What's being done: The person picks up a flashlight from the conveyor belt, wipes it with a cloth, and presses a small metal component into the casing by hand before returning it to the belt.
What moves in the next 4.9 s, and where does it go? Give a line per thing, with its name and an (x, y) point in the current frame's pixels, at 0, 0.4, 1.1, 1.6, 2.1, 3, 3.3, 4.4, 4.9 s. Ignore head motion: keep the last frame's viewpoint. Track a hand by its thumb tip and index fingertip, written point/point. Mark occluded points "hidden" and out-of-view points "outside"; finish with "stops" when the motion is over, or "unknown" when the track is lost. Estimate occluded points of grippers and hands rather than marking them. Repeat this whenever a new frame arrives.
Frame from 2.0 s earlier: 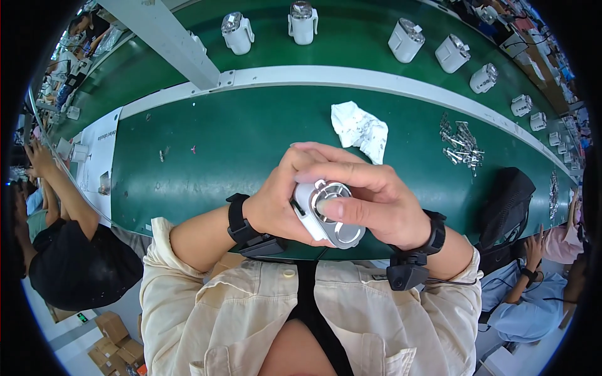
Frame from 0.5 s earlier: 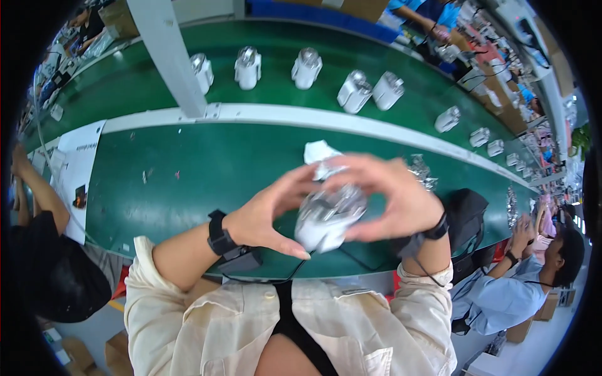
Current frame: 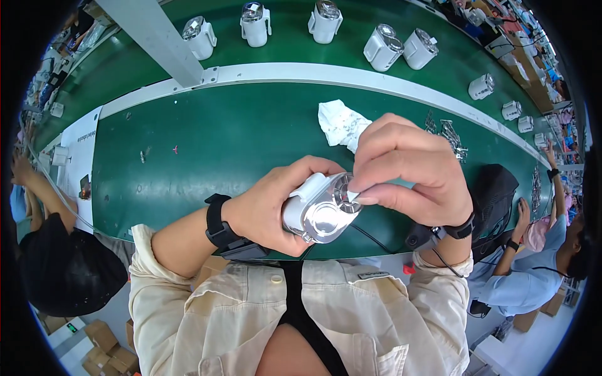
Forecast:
white flashlight with chrome top: (320, 208) (325, 185) (318, 188) (327, 198) (486, 92) (488, 96) stops
white flashlight with chrome top: (420, 48) (420, 48) (420, 48) (420, 48) (420, 48) (507, 65) (318, 209) (309, 187) (307, 179)
left hand: (312, 244)/(340, 174) (334, 213)/(327, 146) (332, 203)/(316, 141) (333, 206)/(324, 146) (351, 226)/(333, 122) (340, 220)/(318, 120) (308, 268)/(344, 168) (324, 212)/(312, 145) (326, 199)/(311, 136)
right hand: (362, 201)/(356, 182) (351, 176)/(354, 162) (363, 156)/(339, 103) (341, 184)/(306, 155) (524, 87)/(501, 72) (491, 63)/(514, 47) (360, 232)/(313, 131) (330, 176)/(327, 154) (336, 177)/(334, 134)

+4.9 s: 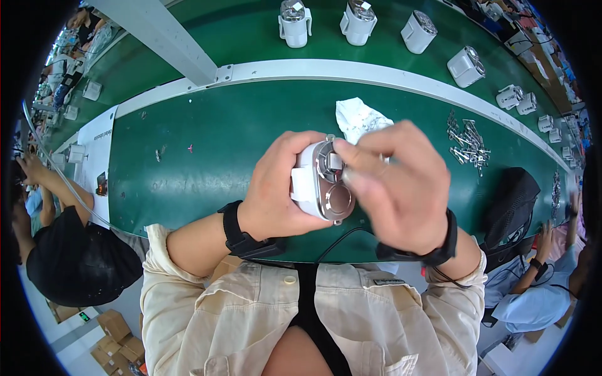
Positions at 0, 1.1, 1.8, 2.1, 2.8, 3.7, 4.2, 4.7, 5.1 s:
white flashlight with chrome top: (419, 32) (419, 32) (419, 32) (419, 32) (419, 32) (419, 32) (419, 32) (490, 53) (474, 145)
white flashlight with chrome top: (323, 181) (328, 220) (328, 222) (328, 218) (328, 211) (328, 206) (296, 17) (301, 22) (301, 22)
left hand: (340, 205)/(324, 139) (331, 256)/(345, 186) (337, 248)/(346, 191) (338, 238)/(339, 184) (337, 233)/(339, 173) (333, 233)/(331, 167) (325, 150)/(236, 77) (308, 169)/(233, 92) (329, 246)/(310, 121)
right hand: (349, 185)/(347, 140) (338, 215)/(292, 178) (337, 215)/(297, 176) (333, 209)/(298, 181) (342, 198)/(301, 161) (342, 189)/(296, 152) outside (484, 47)/(502, 41) (496, 169)/(476, 89)

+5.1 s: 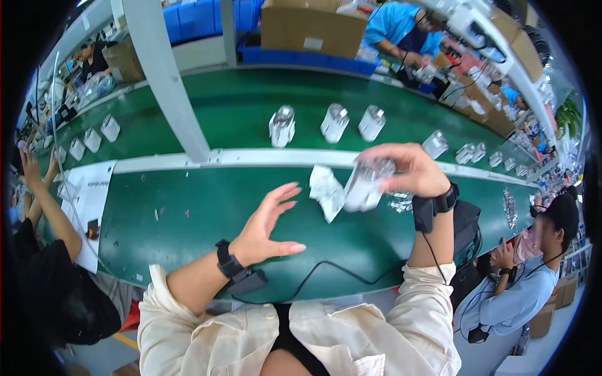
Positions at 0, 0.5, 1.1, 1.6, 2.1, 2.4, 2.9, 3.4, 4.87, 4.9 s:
white flashlight with chrome top: (367, 183) (292, 231) (302, 249) (298, 246) (297, 243) (294, 240) (301, 248) (304, 240) (269, 131) (269, 131)
white flashlight with chrome top: (335, 123) (335, 123) (335, 123) (335, 123) (335, 123) (335, 123) (335, 123) (335, 123) (380, 140) (371, 148)
left hand: (304, 243)/(291, 184) (296, 249)/(285, 197) (306, 254)/(308, 211) (303, 254)/(301, 208) (306, 253)/(303, 208) (304, 251)/(301, 206) (306, 260)/(302, 216) (306, 257)/(303, 210) (286, 229)/(267, 182) (287, 232)/(270, 185)
right hand: (379, 190)/(364, 158) (314, 227)/(309, 201) (319, 223)/(317, 213) (316, 226)/(314, 213) (320, 227)/(316, 210) (315, 234)/(309, 215) (309, 230)/(291, 204) (314, 215)/(294, 204) (375, 150)/(396, 109) (366, 161)/(383, 110)

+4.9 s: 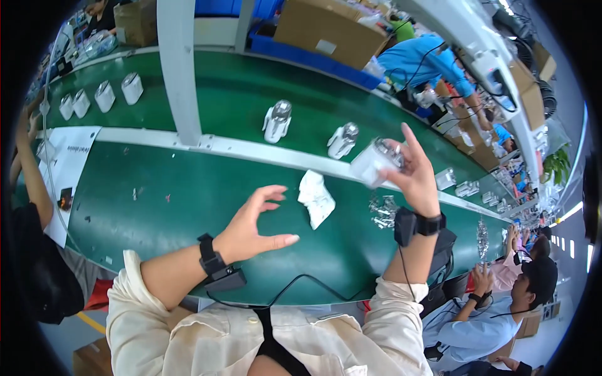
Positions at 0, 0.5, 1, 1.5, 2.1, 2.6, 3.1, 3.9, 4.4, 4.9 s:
white flashlight with chrome top: (378, 162) (282, 215) (294, 227) (294, 228) (294, 227) (296, 230) (300, 230) (310, 116) stops
white flashlight with chrome top: (387, 162) (387, 162) (387, 162) (387, 162) (387, 162) (387, 162) (387, 162) (387, 162) (442, 160) (448, 137)
left hand: (287, 237)/(275, 184) (291, 235)/(277, 179) (303, 244)/(297, 189) (302, 241)/(299, 189) (306, 239)/(301, 191) (309, 242)/(302, 189) (307, 244)/(304, 189) (320, 212)/(295, 156) (313, 207)/(290, 155) (312, 227)/(290, 168)
right hand: (379, 175)/(401, 127) (304, 222)/(311, 188) (318, 213)/(317, 210) (317, 215)/(319, 205) (321, 225)/(320, 207) (326, 207)/(313, 187) (320, 217)/(299, 195) (373, 85)/(375, 76) (435, 156)/(453, 155) (451, 144)/(457, 138)

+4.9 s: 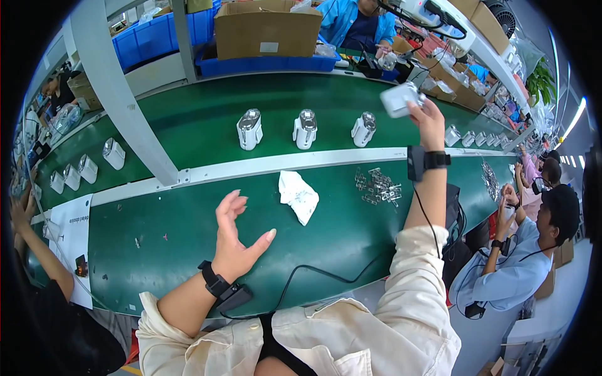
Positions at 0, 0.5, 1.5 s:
white flashlight with chrome top: (401, 99) (253, 235) (258, 244)
left hand: (272, 237)/(234, 190) (273, 259)/(241, 205) (269, 249)/(242, 214)
right hand: (407, 105)/(414, 96) (267, 248)/(261, 219) (264, 243)/(255, 226)

